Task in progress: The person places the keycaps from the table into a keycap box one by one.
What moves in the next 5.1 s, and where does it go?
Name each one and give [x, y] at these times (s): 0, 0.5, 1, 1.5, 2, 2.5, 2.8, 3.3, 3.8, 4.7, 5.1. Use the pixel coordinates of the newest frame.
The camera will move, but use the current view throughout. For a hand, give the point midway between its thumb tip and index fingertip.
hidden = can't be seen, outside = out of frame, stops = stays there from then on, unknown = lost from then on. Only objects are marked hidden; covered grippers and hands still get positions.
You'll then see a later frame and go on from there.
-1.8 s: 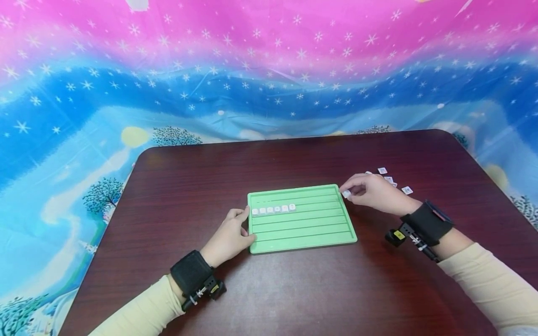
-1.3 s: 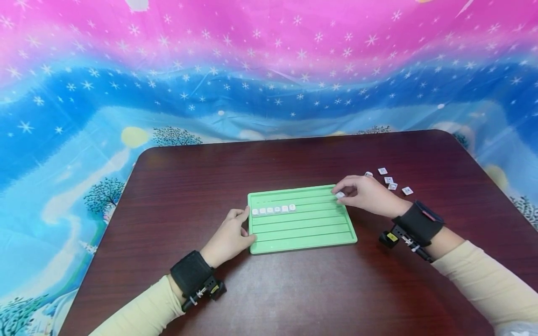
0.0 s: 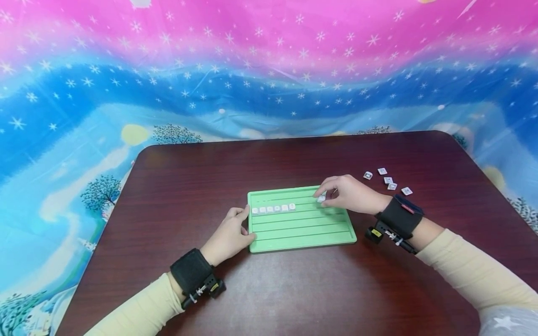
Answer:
small white keycap: [321, 199] [317, 200] [311, 201] [305, 204] [303, 205] stops
right hand: [322, 203] [318, 204] [313, 205] [306, 208] [304, 209] [301, 209] [299, 209] [300, 209] [302, 210] [303, 209] [309, 203]

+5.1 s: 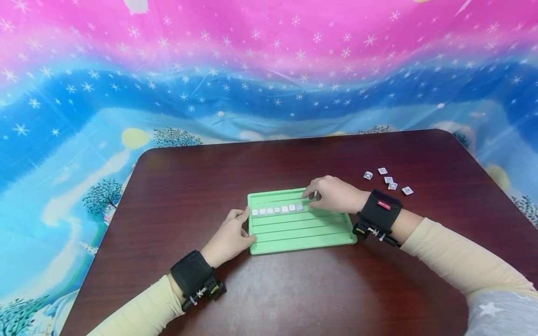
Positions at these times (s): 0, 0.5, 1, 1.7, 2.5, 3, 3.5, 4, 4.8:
right hand: [309, 204] [328, 184] [354, 167] [368, 172] [368, 175] [368, 174] [369, 173] [366, 172] [364, 177]

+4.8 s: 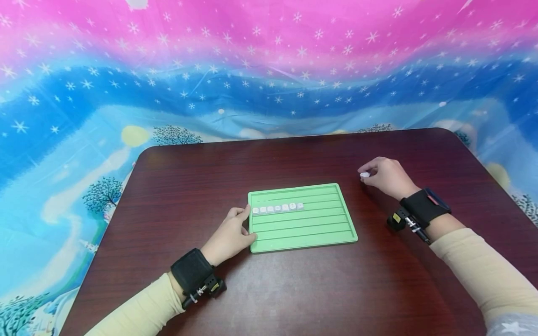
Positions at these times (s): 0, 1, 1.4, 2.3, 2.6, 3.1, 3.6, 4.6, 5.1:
small white keycap: [364, 175] [358, 180] [357, 182] [349, 186] [346, 189] [340, 192] [331, 196] [319, 199] [312, 203]
right hand: [365, 176] [358, 184] [356, 186] [350, 190] [346, 192] [341, 194] [331, 199] [320, 203] [313, 208]

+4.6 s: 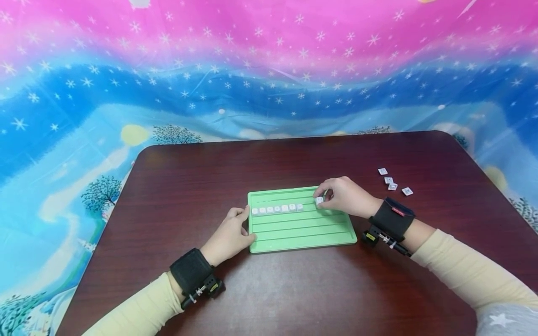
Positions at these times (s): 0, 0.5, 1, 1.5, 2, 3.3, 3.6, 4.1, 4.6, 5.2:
small white keycap: [319, 200] [312, 204] [308, 205] stops
right hand: [320, 203] [313, 209] [309, 210] [307, 210] [309, 210] [313, 207] [322, 201] [355, 187] [387, 182] [409, 188]

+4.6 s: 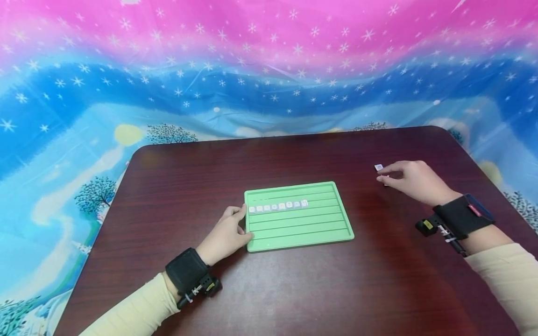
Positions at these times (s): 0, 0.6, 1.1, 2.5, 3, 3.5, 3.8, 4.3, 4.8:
small white keycap: [403, 187] [403, 187] [403, 184] [403, 183] [398, 184] [393, 184] [387, 184] [379, 185] [370, 187]
right hand: [384, 178] [405, 184] [405, 186] [404, 185] [400, 187] [394, 188] [387, 187] [379, 187] [371, 188]

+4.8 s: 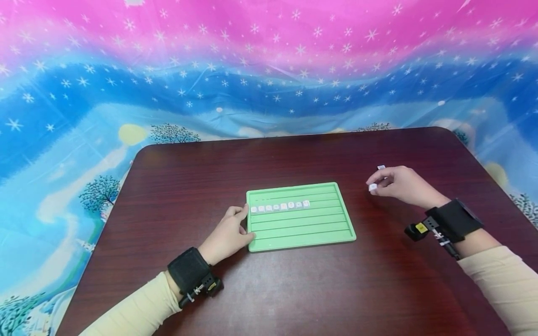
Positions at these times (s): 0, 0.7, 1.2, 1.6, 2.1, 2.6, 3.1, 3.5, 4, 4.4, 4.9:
small white keycap: [372, 188] [358, 187] [349, 190] [343, 192] [334, 196] [329, 198] [321, 201] [317, 202] [313, 203] stops
right hand: [374, 189] [360, 189] [351, 193] [345, 194] [337, 199] [330, 201] [324, 204] [319, 206] stops

